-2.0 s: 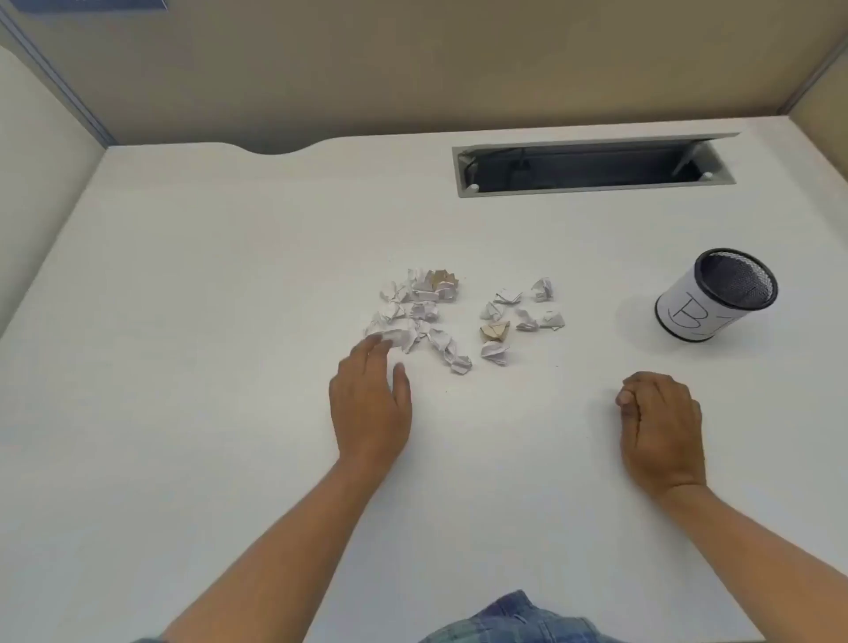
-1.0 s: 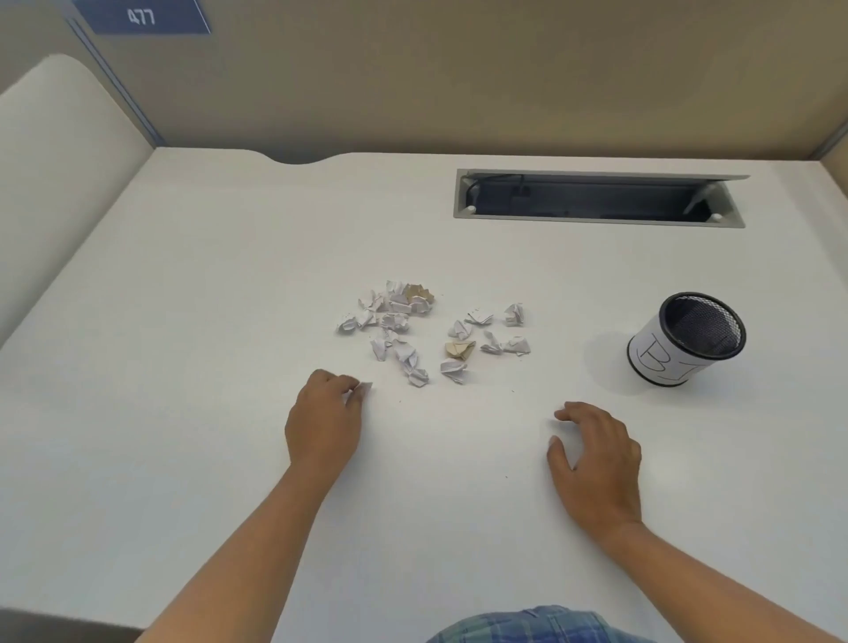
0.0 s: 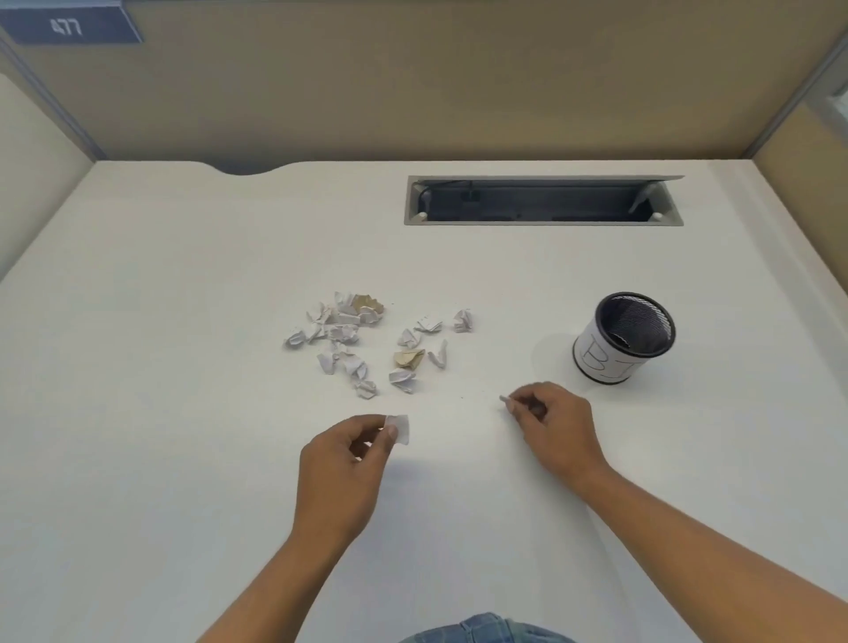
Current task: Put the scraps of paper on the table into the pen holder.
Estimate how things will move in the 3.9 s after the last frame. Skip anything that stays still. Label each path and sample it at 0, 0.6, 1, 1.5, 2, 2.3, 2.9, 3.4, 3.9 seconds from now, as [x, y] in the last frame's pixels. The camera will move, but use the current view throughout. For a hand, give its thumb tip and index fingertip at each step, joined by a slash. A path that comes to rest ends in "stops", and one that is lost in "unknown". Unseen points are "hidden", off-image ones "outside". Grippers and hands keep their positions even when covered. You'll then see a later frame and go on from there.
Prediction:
white paper scrap: [396, 428] [622, 310] [654, 344] [654, 344] hidden hidden hidden hidden hidden
white paper scrap: [506, 400] [625, 478] [669, 429] [635, 331] hidden hidden hidden hidden hidden
white paper scrap: [295, 341] [295, 341] [295, 341] [295, 341] [295, 341] [295, 341] [291, 335] [287, 365] [320, 388]
white paper scrap: [439, 354] [439, 354] [439, 354] [439, 354] [439, 354] [439, 354] [439, 354] [439, 354] [458, 394]
left hand: [390, 429]/[395, 424] [618, 303]/[607, 307] [562, 319]/[555, 332] [481, 397]/[487, 410] [410, 430]/[401, 416] [350, 414]/[341, 396] [300, 337]/[295, 327] [285, 361]/[281, 366] [308, 391]/[308, 390]
right hand: [510, 403]/[511, 406] [635, 486]/[646, 501] [676, 439]/[680, 442] [669, 313]/[659, 312] [589, 403]/[586, 400] [510, 456]/[502, 453] [510, 459]/[494, 453] [456, 374]/[458, 353] [457, 396]/[450, 392]

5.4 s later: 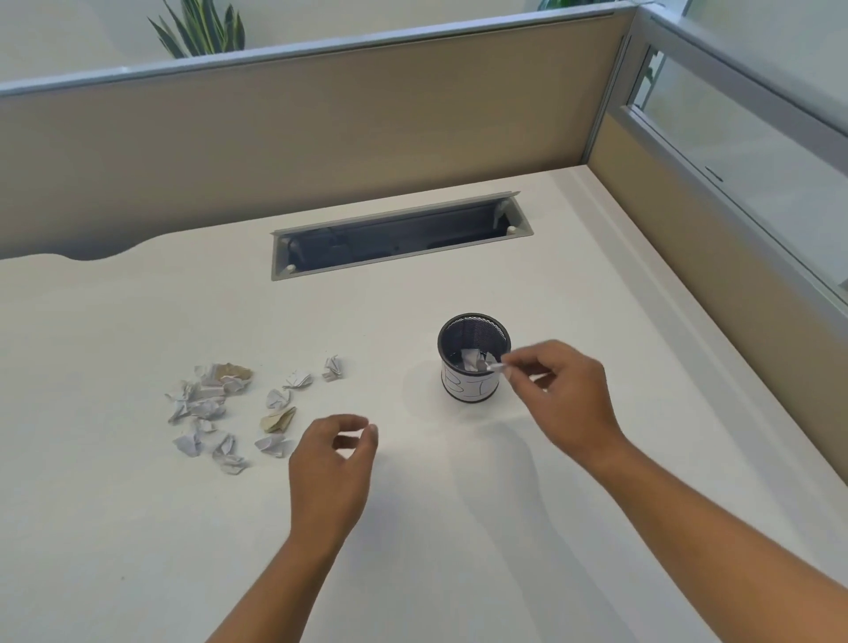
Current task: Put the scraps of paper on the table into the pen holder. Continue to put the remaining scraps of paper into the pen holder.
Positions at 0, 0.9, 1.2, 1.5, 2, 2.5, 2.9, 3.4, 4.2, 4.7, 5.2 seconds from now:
white paper scrap: [233, 464] [233, 464] [233, 464] [229, 484] [220, 523] [214, 508] [347, 447] [459, 344] hidden hidden hidden
white paper scrap: [273, 445] [273, 445] [273, 445] [273, 445] [273, 445] [292, 459] [394, 491] [496, 465] [467, 358] hidden hidden
left hand: [370, 424]/[369, 422] [278, 532]/[270, 513] [226, 501]/[216, 479] [231, 475]/[237, 453] [213, 513]/[201, 535] [199, 506]/[214, 505] [344, 441]/[343, 451] [445, 324]/[443, 331] [310, 465]/[308, 462] [223, 481]/[223, 475] [187, 435]/[169, 437]
right hand: [509, 371]/[503, 363] [424, 524]/[409, 506] [395, 536]/[375, 506] [389, 533]/[376, 507] [286, 457]/[277, 441] [287, 472]/[286, 475] [383, 489]/[404, 500] [491, 463]/[498, 460] [498, 343]/[494, 341] [386, 504]/[377, 506] [313, 502]/[300, 507]

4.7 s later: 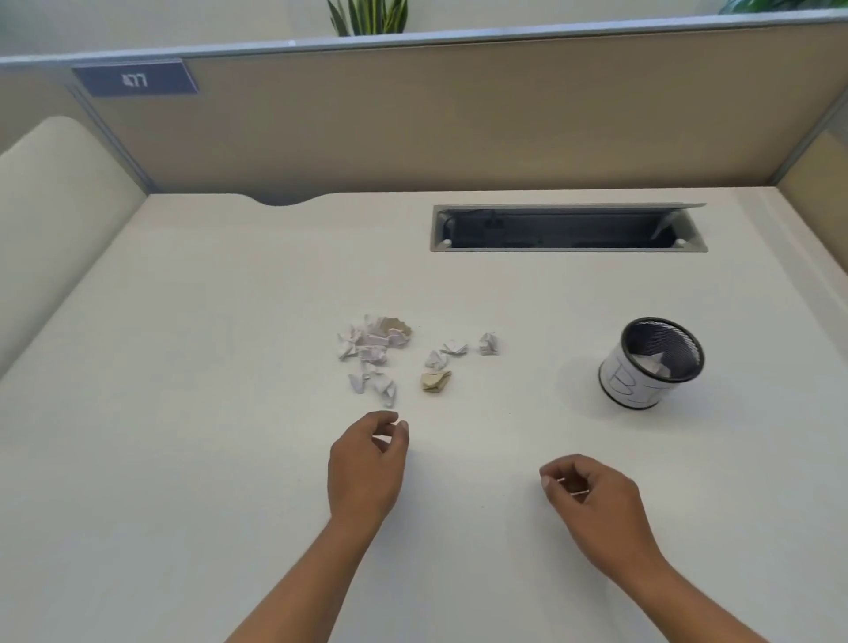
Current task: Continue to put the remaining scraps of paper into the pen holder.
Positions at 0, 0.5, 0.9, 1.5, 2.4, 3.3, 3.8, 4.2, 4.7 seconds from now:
white paper scrap: [358, 382] [351, 381] [342, 403] [326, 440] [644, 358] hidden hidden hidden hidden
tan paper scrap: [435, 381] [435, 381] [435, 381] [435, 389] [652, 458] [700, 402] [723, 347] hidden hidden
left hand: [400, 421]/[398, 416] [363, 373]/[346, 372] [334, 380]/[337, 383] [323, 424]/[318, 430] [640, 350]/[639, 358] [519, 442]/[521, 447] [524, 444]/[526, 450] [529, 440]/[529, 444] [467, 438]/[464, 437]
right hand: [545, 484]/[542, 483] [474, 463]/[467, 463] [454, 425]/[447, 418] [427, 385]/[425, 385] [660, 456]/[670, 459] [698, 412]/[706, 382] [726, 350]/[731, 334] [711, 332]/[714, 336] [647, 396]/[655, 400]

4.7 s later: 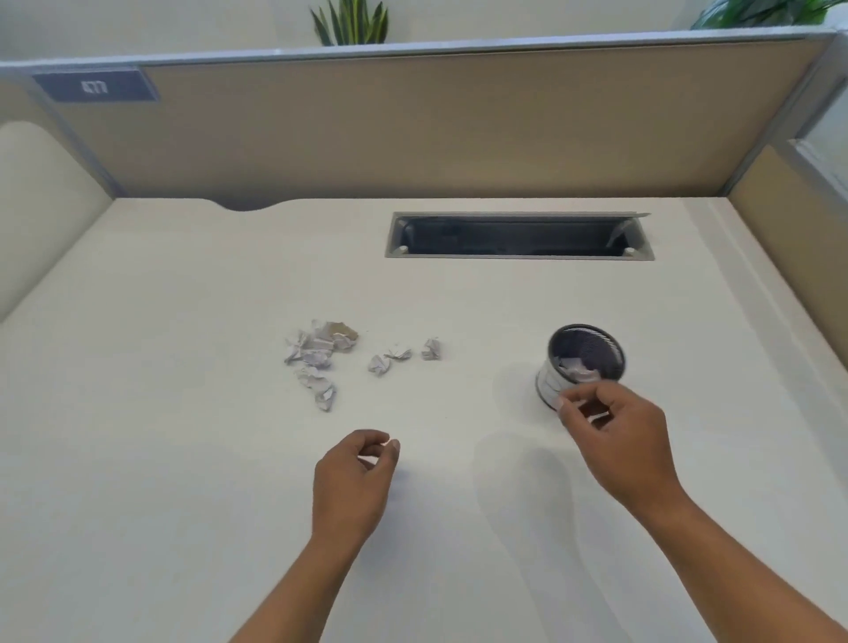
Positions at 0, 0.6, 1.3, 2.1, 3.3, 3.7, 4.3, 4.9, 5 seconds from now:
white paper scrap: hidden [310, 385] [257, 400] [299, 395] hidden hidden hidden hidden hidden
white paper scrap: [325, 395] [325, 395] [328, 404] [369, 437] [615, 406] [606, 332] hidden hidden hidden
left hand: [393, 441]/[389, 440] [332, 384]/[308, 372] [257, 393]/[255, 400] [300, 393]/[297, 396] [479, 403]/[472, 401] [413, 418]/[409, 415] [353, 423]/[349, 420] [300, 449]/[285, 417] [299, 429]/[288, 396]
right hand: [559, 401]/[562, 405] [408, 454]/[402, 457] [324, 409]/[324, 394] [354, 441]/[351, 433] [619, 406]/[632, 406] [626, 354]/[609, 336] [602, 358]/[588, 354] [407, 498]/[405, 466] [404, 495]/[405, 465]

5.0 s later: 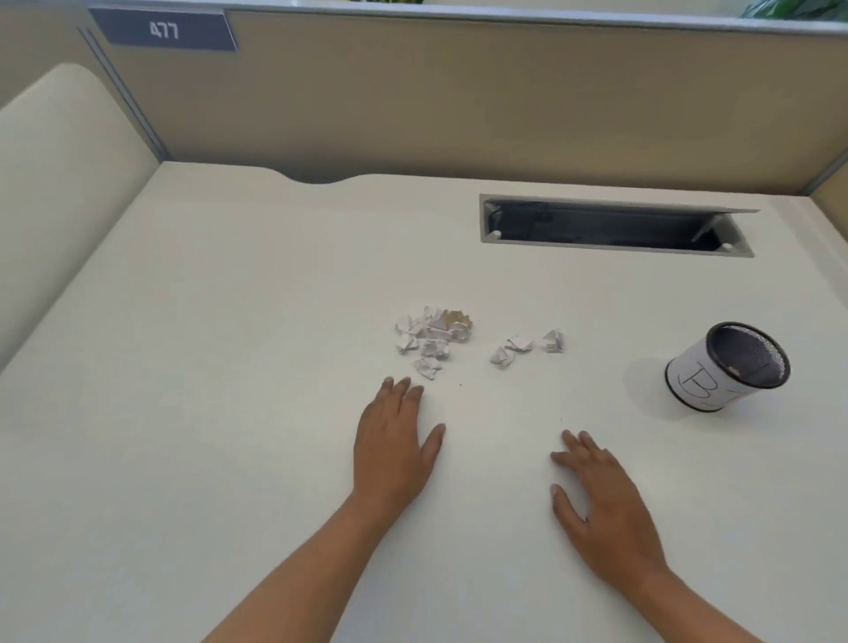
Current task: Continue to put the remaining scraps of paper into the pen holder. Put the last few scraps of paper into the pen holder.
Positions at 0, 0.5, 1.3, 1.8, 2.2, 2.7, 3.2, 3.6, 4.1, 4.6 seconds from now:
white paper scrap: [428, 367] [423, 393] [433, 426] [640, 395] [740, 350] hidden hidden hidden hidden hidden
white paper scrap: [502, 357] [502, 357] [504, 387] [657, 443] [794, 413] [789, 357] hidden hidden hidden hidden
left hand: [437, 424]/[415, 389] [417, 405]/[419, 394] [421, 420]/[427, 411] [642, 383]/[647, 381] [752, 339]/[753, 336] [658, 344]/[655, 353] [585, 419]/[574, 407] [500, 463]/[482, 436] [417, 379]/[406, 368] [408, 349]/[403, 350]
right hand: [555, 494]/[551, 463] [555, 486]/[553, 462] [510, 389]/[495, 384] [657, 444]/[655, 439] [791, 415]/[804, 408] [797, 341]/[809, 333] [776, 398]/[790, 392] [641, 488]/[632, 456] [585, 458]/[580, 416] [582, 456]/[579, 417]

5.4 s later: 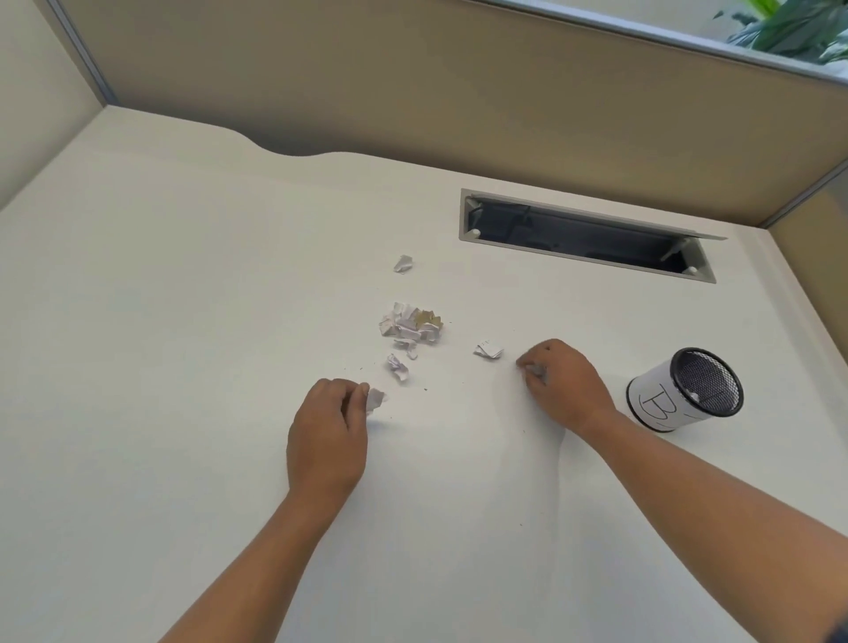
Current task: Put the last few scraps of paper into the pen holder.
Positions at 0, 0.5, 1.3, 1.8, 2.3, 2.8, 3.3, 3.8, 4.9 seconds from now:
white paper scrap: [374, 399] [522, 396] hidden hidden hidden hidden hidden hidden hidden
white paper scrap: [534, 369] [591, 458] [763, 474] [718, 380] hidden hidden hidden hidden hidden
white paper scrap: [403, 264] [403, 264] [403, 264] [403, 264] [403, 264] [403, 264] [403, 264] [407, 267] [695, 381]
white paper scrap: [488, 350] [488, 350] [488, 350] [488, 350] [488, 350] [488, 350] [498, 366] [509, 383] [753, 477]
left hand: [354, 387]/[367, 403] [510, 396]/[522, 405] [735, 374]/[711, 386] [646, 381]/[635, 395] [552, 438]/[544, 423] [409, 419]/[403, 405] [398, 282]/[402, 272] [401, 261]/[402, 271] [711, 381]/[707, 376]
right hand: [529, 371]/[517, 364] [588, 463]/[608, 468] [760, 470]/[778, 466] [745, 388]/[758, 382] [678, 474]/[686, 467] [548, 492]/[542, 466] [513, 370]/[483, 342] [521, 389]/[508, 380] [759, 493]/[784, 488]

